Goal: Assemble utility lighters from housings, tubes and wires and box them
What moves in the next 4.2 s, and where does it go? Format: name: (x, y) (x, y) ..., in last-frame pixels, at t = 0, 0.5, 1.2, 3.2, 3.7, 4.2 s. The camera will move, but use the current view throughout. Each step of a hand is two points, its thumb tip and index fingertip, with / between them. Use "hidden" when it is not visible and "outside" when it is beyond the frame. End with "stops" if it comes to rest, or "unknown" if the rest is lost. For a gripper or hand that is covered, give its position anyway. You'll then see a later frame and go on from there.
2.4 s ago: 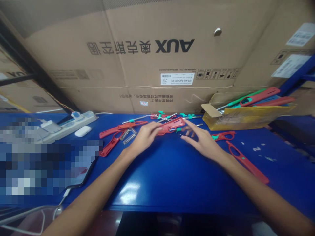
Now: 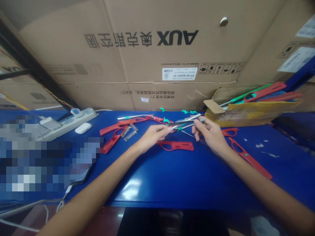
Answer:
metal tube with green collar and wires: (183, 127) (188, 128) (179, 113) (147, 127) (142, 125) (136, 125)
metal tube with green collar and wires: (188, 119) (196, 115) stops
left hand: (174, 129)/(175, 134) (170, 130)/(170, 133) (174, 127)/(173, 128) (161, 117)/(167, 126) (162, 118)/(167, 125) (162, 116)/(165, 123)
right hand: (194, 120)/(192, 125) (206, 113)/(205, 109) (179, 140)/(174, 128) unknown

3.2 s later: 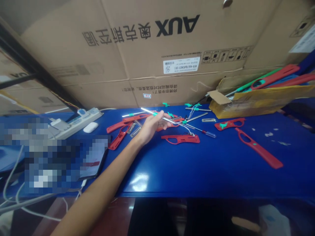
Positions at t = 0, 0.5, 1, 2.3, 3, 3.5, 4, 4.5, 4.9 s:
metal tube with green collar and wires: (157, 115) (157, 114) (156, 113) (154, 131) (153, 137) stops
left hand: (165, 111)/(172, 119) (166, 112)/(172, 119) (166, 110)/(170, 117) (163, 133)/(166, 133) (165, 138)/(166, 138) stops

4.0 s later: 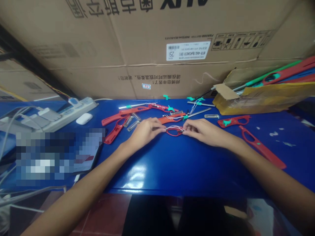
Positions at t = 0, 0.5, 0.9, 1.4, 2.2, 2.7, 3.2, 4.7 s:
green plastic trigger: (171, 109) (171, 109) (171, 109) (171, 109) (171, 109) (171, 109) (171, 109) (171, 121)
left hand: (166, 131)/(167, 130) (164, 131)/(165, 131) (164, 132)/(165, 131) (164, 132)/(165, 131) (162, 131)/(164, 131) (163, 131)/(164, 131) (153, 117)/(153, 119) (172, 118)/(178, 117)
right hand: (183, 132)/(186, 133) (182, 130)/(182, 131) (183, 129)/(182, 130) (178, 127)/(182, 130) (185, 133)/(180, 129) (184, 134)/(187, 137) (184, 130)/(180, 124) (186, 133)/(185, 128)

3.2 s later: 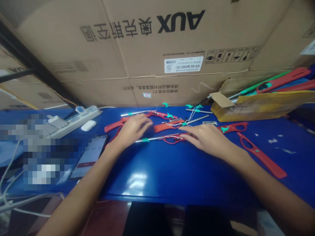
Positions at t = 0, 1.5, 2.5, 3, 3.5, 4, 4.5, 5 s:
green plastic trigger: (170, 116) (169, 128) (171, 139) (171, 140) (172, 140) (173, 140) stops
left hand: (152, 124)/(152, 126) (170, 125)/(175, 124) (169, 138)/(165, 138) (169, 139)/(165, 138) (170, 139)/(166, 139) (174, 138)/(167, 139) stops
right hand: (182, 136)/(179, 130) (184, 139)/(183, 135) (183, 140)/(186, 140) stops

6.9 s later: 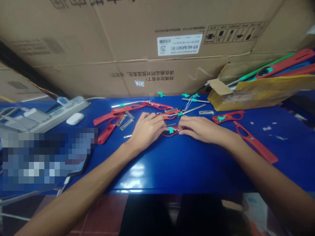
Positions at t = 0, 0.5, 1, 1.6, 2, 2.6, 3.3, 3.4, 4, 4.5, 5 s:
metal tube with green collar and wires: (141, 134) (140, 134) (140, 134) (141, 132) (144, 133) (144, 132) (147, 131) (146, 131) (147, 130) (147, 129) (145, 132)
left hand: (168, 127)/(164, 129) (168, 129)/(164, 129) (168, 129)/(163, 130) (165, 134)/(166, 130) (161, 134)/(162, 126) (156, 130)/(156, 131) (160, 130)/(159, 130) (160, 130)/(161, 129) (162, 132)/(170, 131) (164, 133)/(169, 132) (167, 134)/(169, 126)
right hand: (179, 132)/(182, 133) (179, 132)/(182, 134) (179, 131)/(182, 133) (177, 134)/(172, 129) (175, 137)/(170, 134) (174, 134)/(168, 133) (177, 127)/(174, 125) (177, 128)/(174, 127) (178, 126)/(178, 128) stops

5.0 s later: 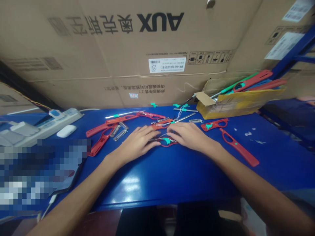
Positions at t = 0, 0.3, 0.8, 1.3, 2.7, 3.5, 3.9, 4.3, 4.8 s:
clear plastic fuel tank: (195, 121) (195, 121) (196, 121) (169, 123) (160, 134) (157, 131) (158, 132) stops
small white plastic lever: hidden hidden hidden hidden (246, 122) (165, 130) (167, 131) (165, 133) (164, 133)
left hand: (160, 144)/(162, 135) (164, 140)/(165, 138) (165, 142)/(167, 137) (164, 138)/(165, 123) (163, 138)/(165, 134) (159, 135)/(166, 129) (161, 136)/(164, 131) (160, 136)/(164, 131) (158, 136)/(164, 134)
right hand: (169, 134)/(170, 136) (164, 138)/(165, 138) (197, 120)/(196, 119) (175, 124)/(171, 123) (240, 115)/(244, 117) (167, 129)/(166, 133) (167, 126)/(168, 131) (166, 130)/(165, 133) (165, 133)/(162, 133)

